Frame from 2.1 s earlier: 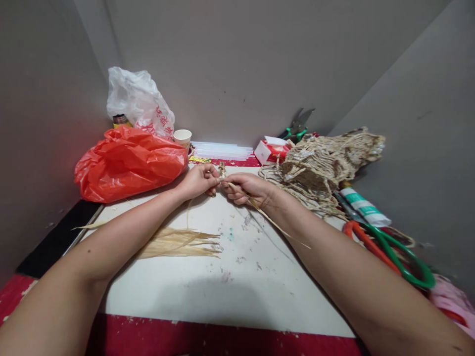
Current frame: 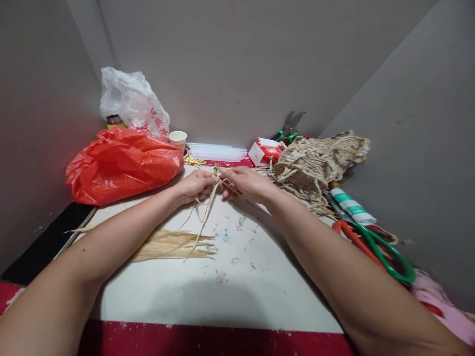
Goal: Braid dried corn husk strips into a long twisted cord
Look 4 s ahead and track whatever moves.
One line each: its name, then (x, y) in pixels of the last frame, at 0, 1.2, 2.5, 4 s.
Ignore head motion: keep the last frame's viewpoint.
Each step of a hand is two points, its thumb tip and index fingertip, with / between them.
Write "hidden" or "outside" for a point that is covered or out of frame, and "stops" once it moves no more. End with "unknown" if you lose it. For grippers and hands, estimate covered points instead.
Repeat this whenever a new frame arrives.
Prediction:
right hand: (219, 170)/(225, 183) (215, 186)/(225, 185) (226, 187)/(228, 194) (216, 182)/(222, 191)

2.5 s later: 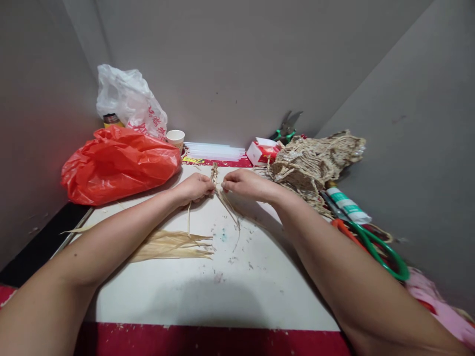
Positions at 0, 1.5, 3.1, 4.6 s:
left hand: (216, 188)/(213, 193) (215, 174)/(208, 185) (212, 176)/(210, 181) (213, 184)/(209, 188)
right hand: (223, 187)/(226, 194) (213, 182)/(220, 191) (214, 167)/(216, 168) (213, 171)/(218, 170)

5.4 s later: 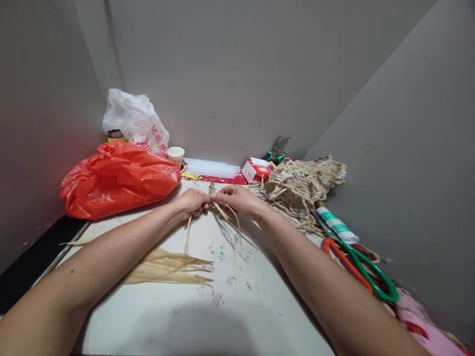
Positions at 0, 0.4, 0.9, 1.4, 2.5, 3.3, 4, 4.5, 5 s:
right hand: (211, 195)/(219, 202) (214, 202)/(215, 203) (214, 203)/(217, 205) (214, 202)/(225, 207) (217, 206)/(217, 212) (211, 212)/(210, 216) (213, 194)/(224, 208) (209, 199)/(213, 206) (210, 205)/(213, 210)

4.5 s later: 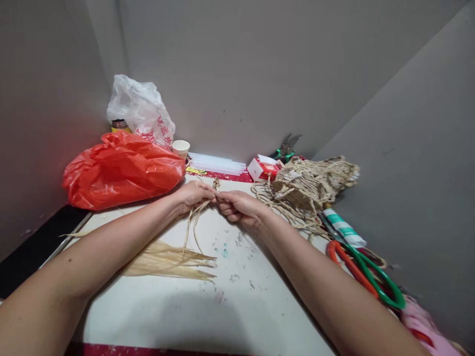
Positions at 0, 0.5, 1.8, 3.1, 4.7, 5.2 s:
left hand: (217, 197)/(217, 195) (213, 202)/(215, 202) (215, 199)/(217, 207) (225, 201)/(212, 200) unknown
right hand: (214, 194)/(218, 202) (215, 200)/(217, 206) (216, 203)/(219, 209) (223, 189)/(230, 203) (213, 198)/(228, 202) (215, 201)/(229, 204)

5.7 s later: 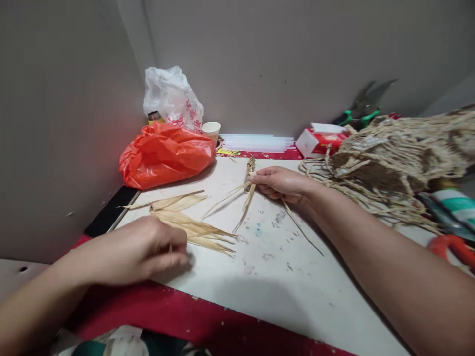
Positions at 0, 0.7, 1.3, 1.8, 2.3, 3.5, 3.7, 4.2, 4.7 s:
wide dried corn husk: (189, 226) (180, 227) (176, 204) (195, 236) (207, 242) stops
narrow corn husk strip: (163, 201) (163, 201) (163, 201) (163, 201) (186, 193) (221, 203) (220, 204) (220, 205) (220, 209)
left hand: (185, 251)/(169, 258) (162, 206)/(161, 208) (143, 172)/(144, 172) (163, 215)/(163, 218) (183, 192)/(185, 191) (248, 174)/(242, 175) (245, 176)/(236, 175) (249, 180)/(237, 178) (252, 180)/(239, 177)

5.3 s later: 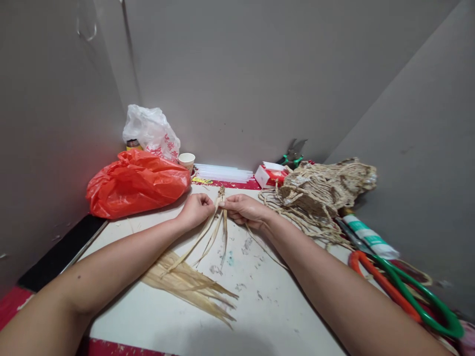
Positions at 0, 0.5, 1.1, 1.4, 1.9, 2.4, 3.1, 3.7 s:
narrow corn husk strip: (198, 240) (199, 240) (201, 242) (200, 238) (190, 189) (216, 245) stops
left hand: (215, 209)/(212, 209) (217, 204)/(213, 205) (219, 206)/(212, 211) (228, 205)/(221, 210) unknown

